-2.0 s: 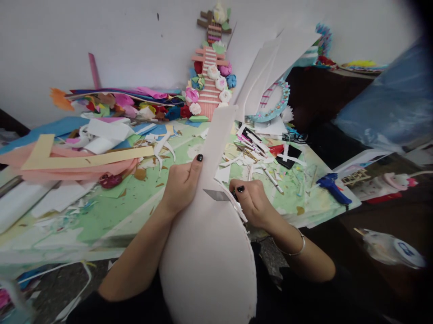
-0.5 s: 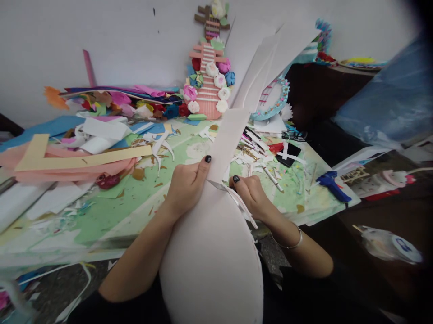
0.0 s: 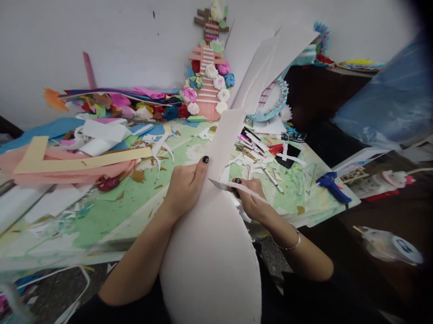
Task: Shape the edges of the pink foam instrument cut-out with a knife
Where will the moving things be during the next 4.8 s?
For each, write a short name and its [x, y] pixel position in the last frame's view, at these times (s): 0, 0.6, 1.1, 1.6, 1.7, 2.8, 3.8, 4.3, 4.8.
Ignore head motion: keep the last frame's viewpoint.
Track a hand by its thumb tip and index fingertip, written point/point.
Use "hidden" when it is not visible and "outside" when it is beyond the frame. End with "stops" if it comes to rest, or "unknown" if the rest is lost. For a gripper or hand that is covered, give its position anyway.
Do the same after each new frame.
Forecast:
pale pink foam instrument cut-out: [211, 241] [206, 223] [202, 211] [205, 194] [202, 187] [202, 150] [206, 160] [177, 80] [197, 146]
green-handled utility knife: [228, 188] [253, 173] [241, 165] [254, 165] [261, 165] [260, 140] [262, 110] [291, 113] [256, 135]
left hand: [207, 160]/[194, 184] [189, 148]/[181, 173] [189, 148]/[186, 165] [181, 139]/[186, 148] [172, 139]/[176, 142] [167, 171]/[158, 164] [186, 145]/[170, 148] [142, 103]/[140, 111] [192, 161]/[194, 158]
right hand: [234, 181]/[238, 199] [248, 170]/[237, 184] [226, 172]/[232, 176] [234, 173]/[238, 176] [240, 169]/[243, 172] [243, 137]/[247, 139] [240, 125]/[243, 124] [268, 109]/[263, 115] [232, 131]/[236, 148]

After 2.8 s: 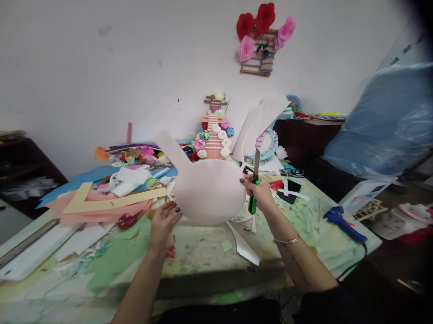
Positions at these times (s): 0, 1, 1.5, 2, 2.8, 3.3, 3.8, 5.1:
pale pink foam instrument cut-out: [208, 190] [212, 199] [193, 145] [205, 188] [207, 192] [207, 193] [203, 198] [202, 211]
green-handled utility knife: [255, 180] [251, 160] [270, 162] [246, 180] [220, 218] [218, 223] [222, 215] [230, 217]
left hand: [179, 208]/[173, 202] [197, 187]/[185, 190] [170, 161]/[168, 165] [201, 199]/[202, 196] [204, 213]/[205, 221] [204, 215]/[206, 218] [204, 220]/[208, 224] [205, 229]/[208, 234]
right hand: [240, 179]/[245, 179] [236, 171]/[239, 169] [254, 161]/[252, 163] [229, 177]/[233, 189] [222, 218]/[222, 224] [223, 218]/[221, 227] [226, 212]/[227, 217] [234, 214]/[233, 223]

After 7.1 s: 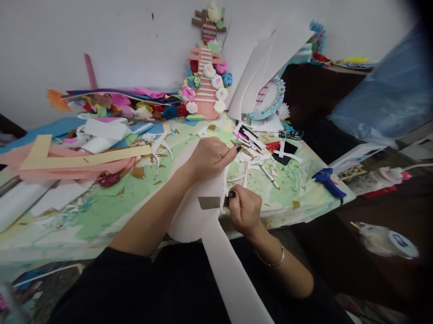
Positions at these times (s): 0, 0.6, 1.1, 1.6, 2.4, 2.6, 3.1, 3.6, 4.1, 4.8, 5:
pale pink foam instrument cut-out: [196, 205] [195, 211] [192, 205] [194, 201] [194, 203] [192, 206] [192, 219] stops
green-handled utility knife: [225, 202] [223, 200] [224, 194] [226, 192] [219, 198] [217, 190] [220, 200] [227, 189] [224, 186] [224, 180] [226, 176]
left hand: [238, 149]/[218, 163] [236, 155]/[213, 166] [217, 139]/[219, 141] [195, 135]/[183, 151] [193, 136]/[182, 154] [199, 137]/[190, 150] [211, 143]/[198, 155] stops
right hand: [231, 193]/[229, 203] [234, 192]/[227, 199] [234, 187]/[228, 195] [235, 186]/[230, 195] [230, 187]/[218, 187] [229, 182]/[214, 177] [231, 190]/[215, 183] [232, 182]/[216, 174] [231, 178]/[216, 182] [231, 173]/[214, 174] [231, 169]/[217, 174]

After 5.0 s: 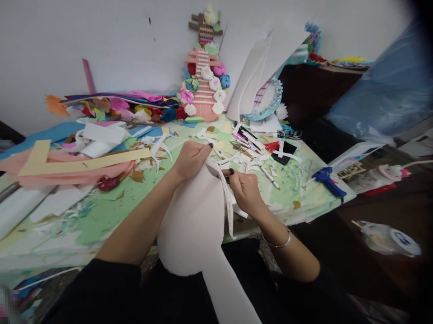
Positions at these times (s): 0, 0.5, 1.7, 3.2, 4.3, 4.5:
pale pink foam instrument cut-out: [192, 222] [195, 217] hidden [195, 181] [195, 180] [191, 173]
green-handled utility knife: [225, 178] [227, 172] [220, 163] [223, 166] [235, 157] [229, 155]
left hand: [211, 145]/[197, 158] [212, 137]/[208, 157] unknown
right hand: [230, 171]/[216, 176] [235, 167]/[220, 174] [230, 155]/[214, 142] [235, 157]/[218, 154] [243, 152]/[227, 151] [239, 148]/[222, 146]

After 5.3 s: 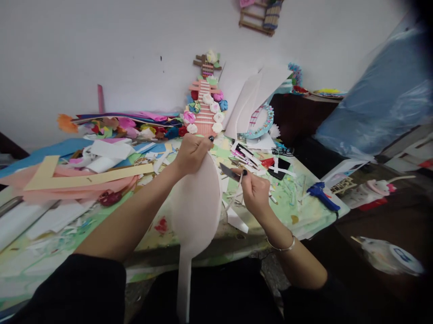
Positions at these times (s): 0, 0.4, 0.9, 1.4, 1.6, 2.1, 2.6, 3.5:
pale pink foam instrument cut-out: [196, 205] [193, 208] [193, 214] [192, 215] [193, 214] [195, 213] [200, 215] [200, 217]
green-handled utility knife: [237, 177] [226, 202] [220, 207] [222, 203] [225, 200] [228, 197] [224, 200] [231, 188]
left hand: [210, 139]/[195, 154] [208, 148]/[196, 159] [204, 150]/[193, 161] [203, 150]/[190, 163] [202, 150]/[190, 162] [207, 148]/[195, 162] [213, 150]/[202, 163] [217, 151]/[203, 165]
right hand: [245, 173]/[232, 172] [235, 193]/[224, 201] [229, 198]/[216, 196] [231, 196]/[218, 194] [232, 193]/[220, 193] [236, 189]/[225, 193] [234, 191]/[221, 191] [237, 182]/[233, 198]

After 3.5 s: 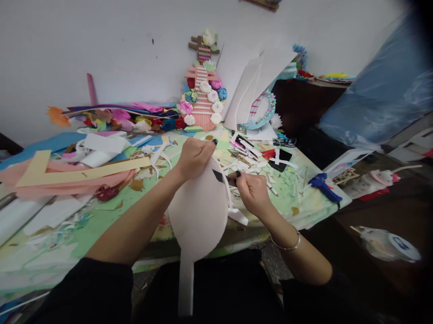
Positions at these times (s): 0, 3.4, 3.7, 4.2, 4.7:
green-handled utility knife: [230, 181] [220, 197] [221, 199] [218, 197] [215, 200]
left hand: [215, 142]/[199, 157] [190, 145]/[190, 157] [188, 142]/[189, 157] [204, 141]/[198, 160] [204, 142]/[195, 163]
right hand: [236, 175]/[232, 191] [232, 183]/[214, 176] [233, 185]/[215, 178] [230, 183]/[213, 174] [227, 185]/[209, 175]

